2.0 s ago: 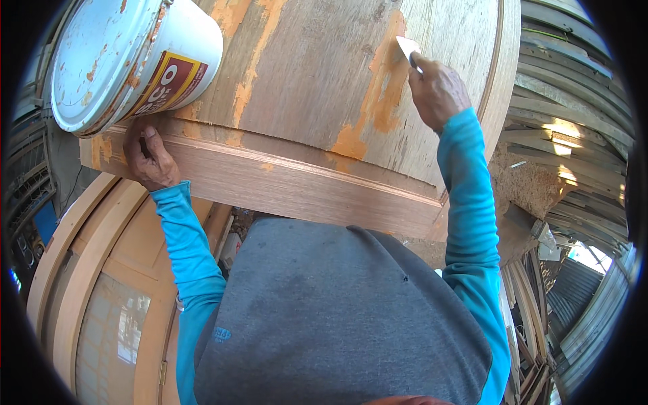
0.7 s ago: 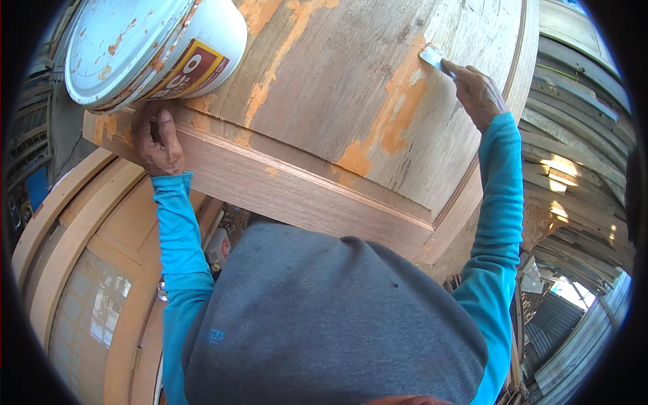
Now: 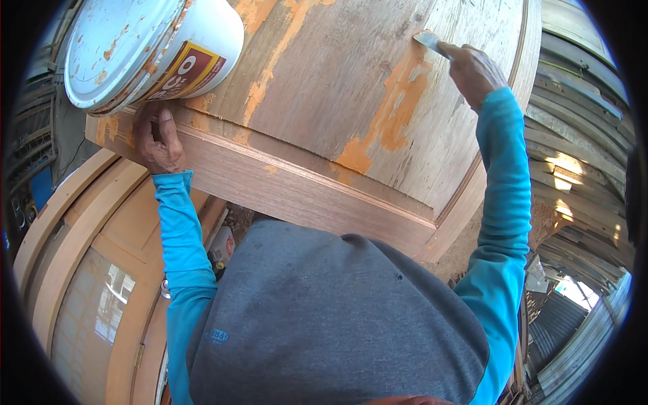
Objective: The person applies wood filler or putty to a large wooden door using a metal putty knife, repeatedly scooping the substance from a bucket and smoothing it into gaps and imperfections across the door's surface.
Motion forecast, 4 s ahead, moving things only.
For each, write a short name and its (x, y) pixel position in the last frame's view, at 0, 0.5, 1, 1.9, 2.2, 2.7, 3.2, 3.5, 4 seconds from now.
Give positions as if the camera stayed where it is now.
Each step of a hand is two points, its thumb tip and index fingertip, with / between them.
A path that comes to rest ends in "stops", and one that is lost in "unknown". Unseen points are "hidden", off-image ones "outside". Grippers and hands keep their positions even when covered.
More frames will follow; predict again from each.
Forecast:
metal putty knife: (434, 45) (432, 55) (440, 50) (396, 82) (395, 79) (393, 89) (387, 101) (374, 123) (364, 237)
left hand: (165, 112)/(156, 101) (167, 112)/(157, 101) (168, 111)/(158, 101) (170, 109)/(160, 97) (170, 109)/(159, 97) (171, 111)/(161, 99) (170, 111)/(162, 96) (174, 114)/(170, 98) (187, 124)/(191, 106)
right hand: (458, 59)/(443, 44) (458, 78)/(440, 59) (470, 70)/(449, 52) (419, 109)/(401, 86) (414, 104)/(404, 83) (403, 116)/(400, 95) (401, 111)/(398, 99) (382, 137)/(383, 118) (351, 242)/(376, 235)

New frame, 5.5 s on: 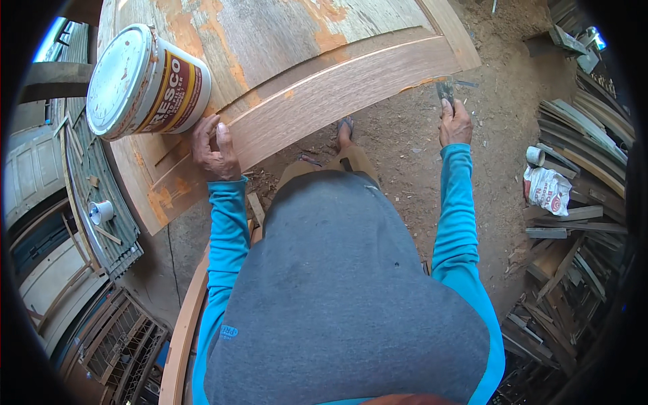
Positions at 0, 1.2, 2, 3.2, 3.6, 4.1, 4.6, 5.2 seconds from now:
metal putty knife: (446, 96) (389, 108) outside outside outside outside outside (282, 17)
right hand: (444, 101)/(447, 107) (390, 117)/(395, 123) outside outside outside (291, 0)/outside outside (292, 14)/(291, 11)

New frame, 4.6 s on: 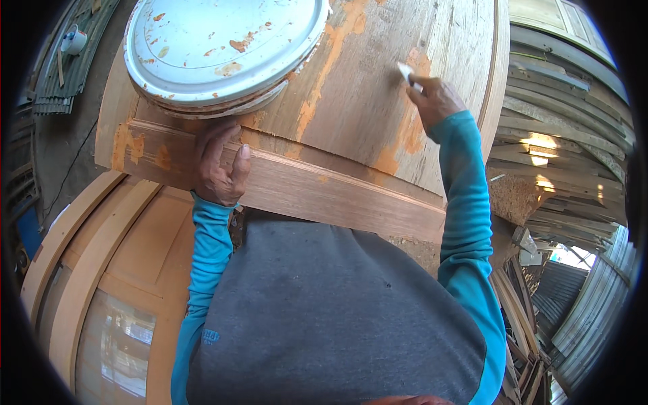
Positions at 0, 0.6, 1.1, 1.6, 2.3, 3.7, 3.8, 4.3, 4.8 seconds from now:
metal putty knife: (409, 76) (385, 102) (380, 120) (344, 52) (241, 20) (244, 34) (267, 22) (433, 77) (443, 26)
round white bucket lid: (225, 30) (225, 30) (231, 2) (244, 1) outside outside outside (190, 28) (176, 34)
left hand: (244, 147)/(235, 129) (201, 141)/(176, 117) (250, 93)/outside (232, 86)/outside (155, 12)/(149, 9) (165, 20)/(155, 15) (157, 19)/(147, 14) (152, 120)/(132, 93) (198, 159)/(172, 145)
right hand: (411, 88)/(415, 81) (396, 115)/(395, 102) (388, 141)/(383, 123) (356, 95)/(354, 59) (266, 29)/(267, 30) (284, 15)/(277, 17) (316, 16)/(310, 23) (444, 93)/(428, 71) (453, 42)/(446, 28)

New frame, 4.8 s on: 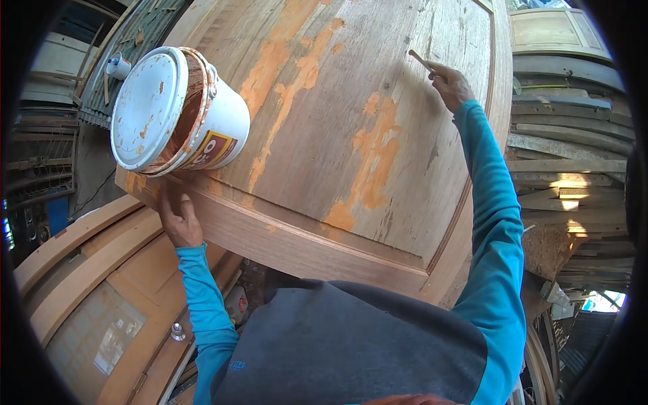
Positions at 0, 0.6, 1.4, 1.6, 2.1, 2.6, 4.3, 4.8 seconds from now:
metal putty knife: (422, 62) (415, 58) (423, 73) (412, 79) (419, 67) (408, 82) (398, 97) (400, 103)
left hand: (181, 198)/(164, 183) (195, 198)/(180, 184) stops
right hand: (435, 78)/(427, 64) (443, 61)/(422, 55) (443, 68)/(425, 63) (440, 86)/(418, 78) (440, 76)/(423, 66) (432, 89)/(416, 85) (423, 108)/(406, 98) (422, 115)/(408, 107)

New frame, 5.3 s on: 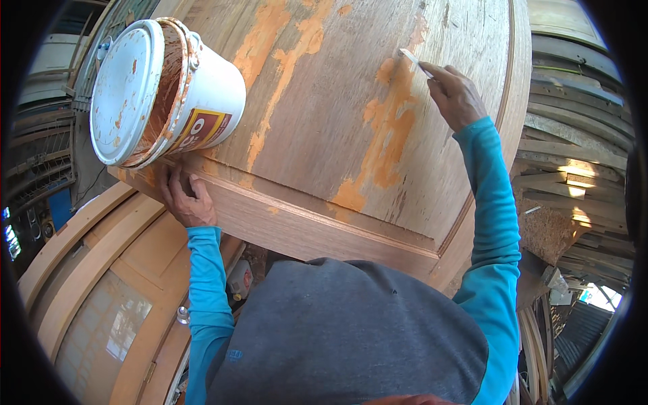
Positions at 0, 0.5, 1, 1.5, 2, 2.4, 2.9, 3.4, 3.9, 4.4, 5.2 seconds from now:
metal putty knife: (415, 62) (414, 75) (408, 71) (409, 74) (415, 80) (441, 129) (429, 215) (385, 283) (321, 279) (376, 291) (355, 275)
left hand: (192, 177)/(178, 164) (195, 176)/(180, 163) (196, 177)/(182, 163) (198, 178)/(183, 164) (199, 176)/(185, 163) (197, 176)/(182, 163) (218, 189)/(205, 167) (250, 231)/(255, 192) (241, 218)/(259, 189) (239, 219)/(256, 190) (240, 223)/(257, 195)
right hand: (435, 81)/(425, 65) (430, 83)/(420, 70) (423, 78)/(413, 65) (419, 86)/(418, 74) (423, 95)/(425, 83) (439, 153)/(442, 134) (420, 230)/(428, 211) (374, 286)/(396, 284) (327, 281)/(336, 273) (368, 297)/(368, 293) (348, 283)/(347, 281)

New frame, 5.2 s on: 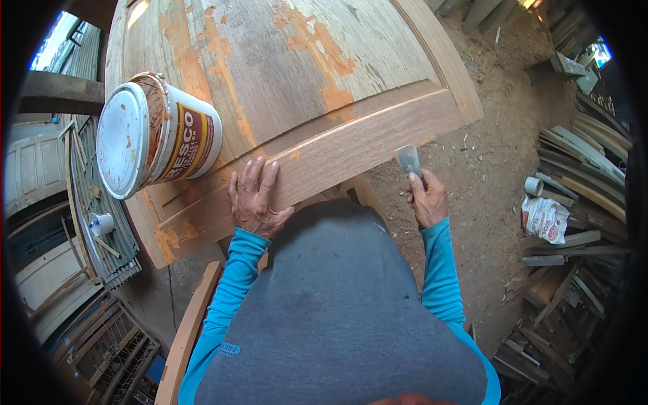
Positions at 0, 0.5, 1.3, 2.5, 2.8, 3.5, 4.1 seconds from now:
metal putty knife: (410, 164) (402, 107) (318, 44) hidden hidden (149, 97) (382, 65)
round white bucket lid: (123, 141) (123, 141) (144, 150) (192, 209) (191, 208) (142, 234) (124, 165)
left hand: (288, 209)/(276, 165) (288, 201)/(266, 167) (103, 185)/(107, 173) (152, 227)/(151, 215) (150, 227)/(150, 214) (117, 237)/(118, 222) (90, 174)/(99, 165)
right hand: (411, 175)/(411, 178) (407, 123)/(402, 117) (338, 59)/(324, 50) (185, 143)/(192, 141) (186, 144)/(192, 139) (169, 77)/(173, 84) (402, 76)/(384, 65)

